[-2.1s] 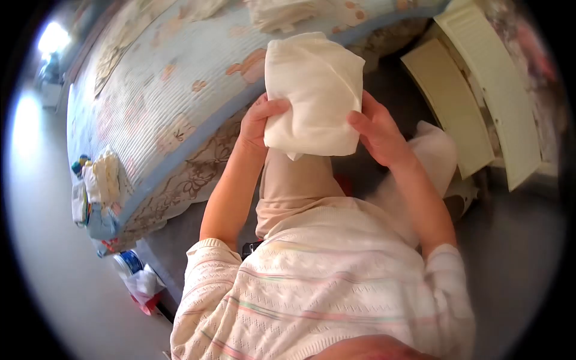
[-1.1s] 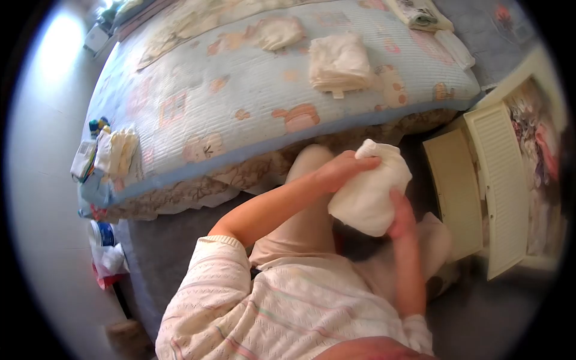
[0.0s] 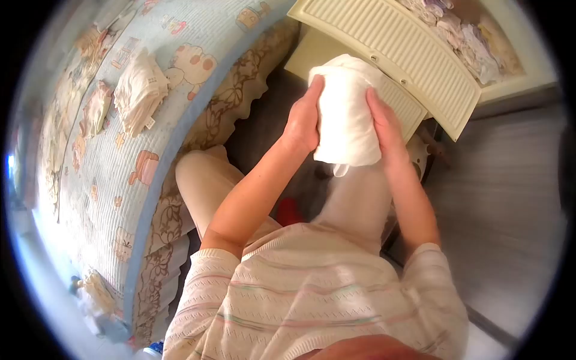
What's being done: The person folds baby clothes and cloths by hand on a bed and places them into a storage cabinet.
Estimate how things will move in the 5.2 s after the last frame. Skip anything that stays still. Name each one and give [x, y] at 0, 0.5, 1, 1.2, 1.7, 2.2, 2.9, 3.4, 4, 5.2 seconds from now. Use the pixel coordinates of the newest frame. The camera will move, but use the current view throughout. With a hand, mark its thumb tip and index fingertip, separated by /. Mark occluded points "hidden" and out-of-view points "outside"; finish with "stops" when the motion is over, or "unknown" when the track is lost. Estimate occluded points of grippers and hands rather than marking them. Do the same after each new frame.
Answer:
small white baby garment: [347, 112] [352, 115] [376, 139] [389, 150] [385, 173] [386, 179] [368, 145] [453, 71] [459, 13] hidden
folded white baby cloth: hidden hidden hidden hidden hidden [392, 154] [392, 154] [390, 176] [384, 159] [366, 172]
left hand: [320, 77]/[341, 84] [328, 81]/[346, 86] [387, 136]/[372, 113] [394, 161]/[384, 119] [365, 195]/[387, 186] [370, 187]/[382, 168] [372, 125]/[374, 122] [378, 175]/[386, 158] [373, 170]/[384, 151] [350, 166]/[337, 155]
right hand: [370, 91]/[351, 92] [379, 95]/[368, 92] [382, 139]/[377, 126] [408, 153]/[392, 142] [400, 217]/[396, 213] [402, 188]/[400, 175] [381, 160]/[382, 137] [461, 68]/[449, 61] [465, 8]/[462, 9] [389, 168]/[387, 153]

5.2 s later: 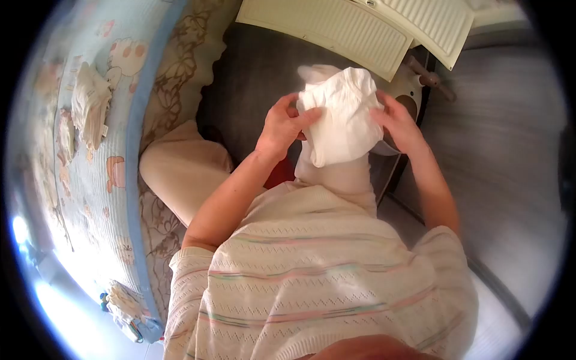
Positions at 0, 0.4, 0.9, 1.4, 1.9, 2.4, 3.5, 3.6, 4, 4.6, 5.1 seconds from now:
folded white baby cloth: [342, 115] [345, 113] [373, 73] [349, 113] [347, 120] [345, 121] hidden hidden hidden hidden hidden
left hand: [320, 112]/[306, 101] [319, 106]/[316, 96] [332, 85]/[316, 28] [324, 93]/[326, 88] [318, 111]/[321, 105] [315, 117]/[331, 120] [281, 100]/[287, 96] [274, 106]/[279, 102] [272, 109]/[276, 107] [272, 111]/[277, 109] [263, 119]/[267, 116]
right hand: [370, 107]/[368, 89] [371, 96]/[368, 72] [406, 85]/[422, 41] [386, 100]/[369, 91] [376, 116]/[374, 107] [354, 124]/[347, 101] unknown

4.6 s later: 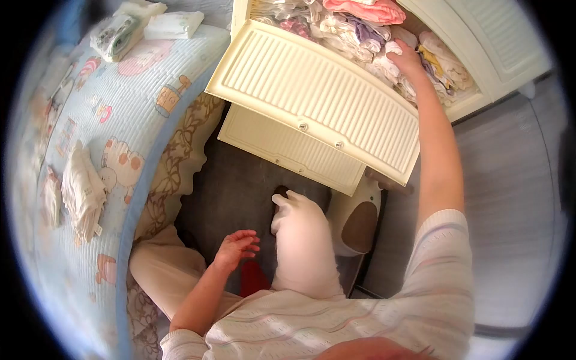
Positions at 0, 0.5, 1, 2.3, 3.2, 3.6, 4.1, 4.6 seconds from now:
white baby garment with pink trim: [51, 198] [51, 198] [51, 198] [51, 203] [205, 247] [253, 237] [304, 258] [308, 236]
left hand: [251, 237]/[255, 235] [243, 243]/[246, 240] [245, 239]/[249, 236] [45, 208]/[47, 205] [211, 247]/[222, 228] [244, 226]/[238, 187] [288, 280]/[300, 271] [288, 219]/[287, 204]
right hand: [385, 52]/[395, 39] [387, 47]/[396, 31] [385, 65]/[392, 38] [280, 215]/[276, 210] [221, 252]/[211, 221] [272, 203]/[257, 191] [332, 265]/[320, 266] [338, 234]/[345, 216]

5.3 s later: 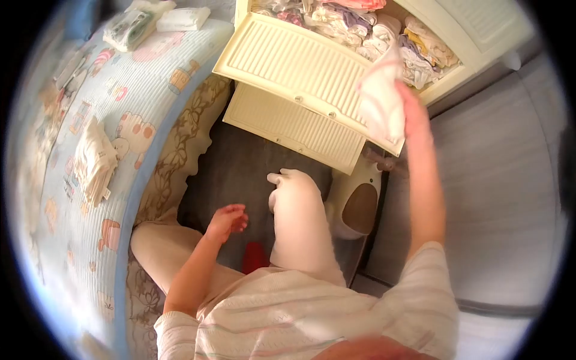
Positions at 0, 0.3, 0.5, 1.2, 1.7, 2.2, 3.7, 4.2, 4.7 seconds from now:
white baby garment with pink trim: [382, 97] [393, 31] [392, 24] [384, 27] hidden hidden hidden hidden hidden
stack of cream baby clothes: [94, 354] [94, 354] [94, 354] [94, 354] [94, 354] [94, 354] [118, 253] [135, 259] [172, 229]
left hand: [240, 211]/[243, 208] [239, 211]/[241, 209] [241, 213]/[242, 209] [245, 214]/[247, 210] [216, 208]/[217, 199] [88, 328]/[74, 328] [108, 309]/[94, 306] [103, 312]/[91, 304] [121, 285]/[118, 264]
right hand: [394, 81]/[382, 81] [404, 16]/[404, 20] [403, 12]/[409, 13] [380, 14]/[384, 14] [322, 81]/[318, 75] [258, 172]/[259, 166] [91, 262]/[91, 274] [104, 289]/[105, 286] [149, 257]/[144, 251]

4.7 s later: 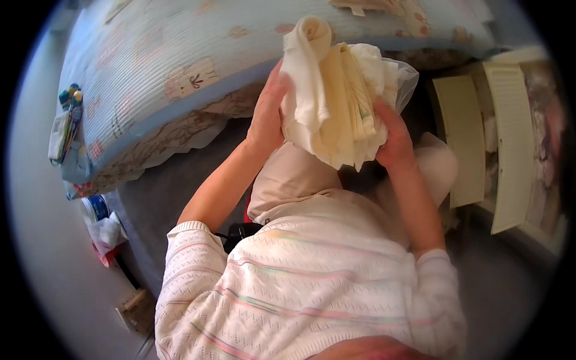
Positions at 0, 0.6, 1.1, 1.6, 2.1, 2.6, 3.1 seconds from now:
stack of cream baby clothes: [335, 94] [385, 115] [431, 142] [448, 160] [476, 170] [492, 171] [492, 176]
left hand: [287, 78]/[295, 61] [425, 131]/[421, 80] [475, 159]/[458, 104] [476, 170]/[468, 156] [499, 194]/[498, 169] [521, 202]/[519, 173] [530, 206]/[525, 172]
right hand: [381, 100]/[358, 86] [442, 140]/[420, 116] [468, 172]/[462, 152] [481, 189]/[470, 173] [495, 202]/[491, 183] [506, 207]/[504, 184] [502, 207]/[500, 188]

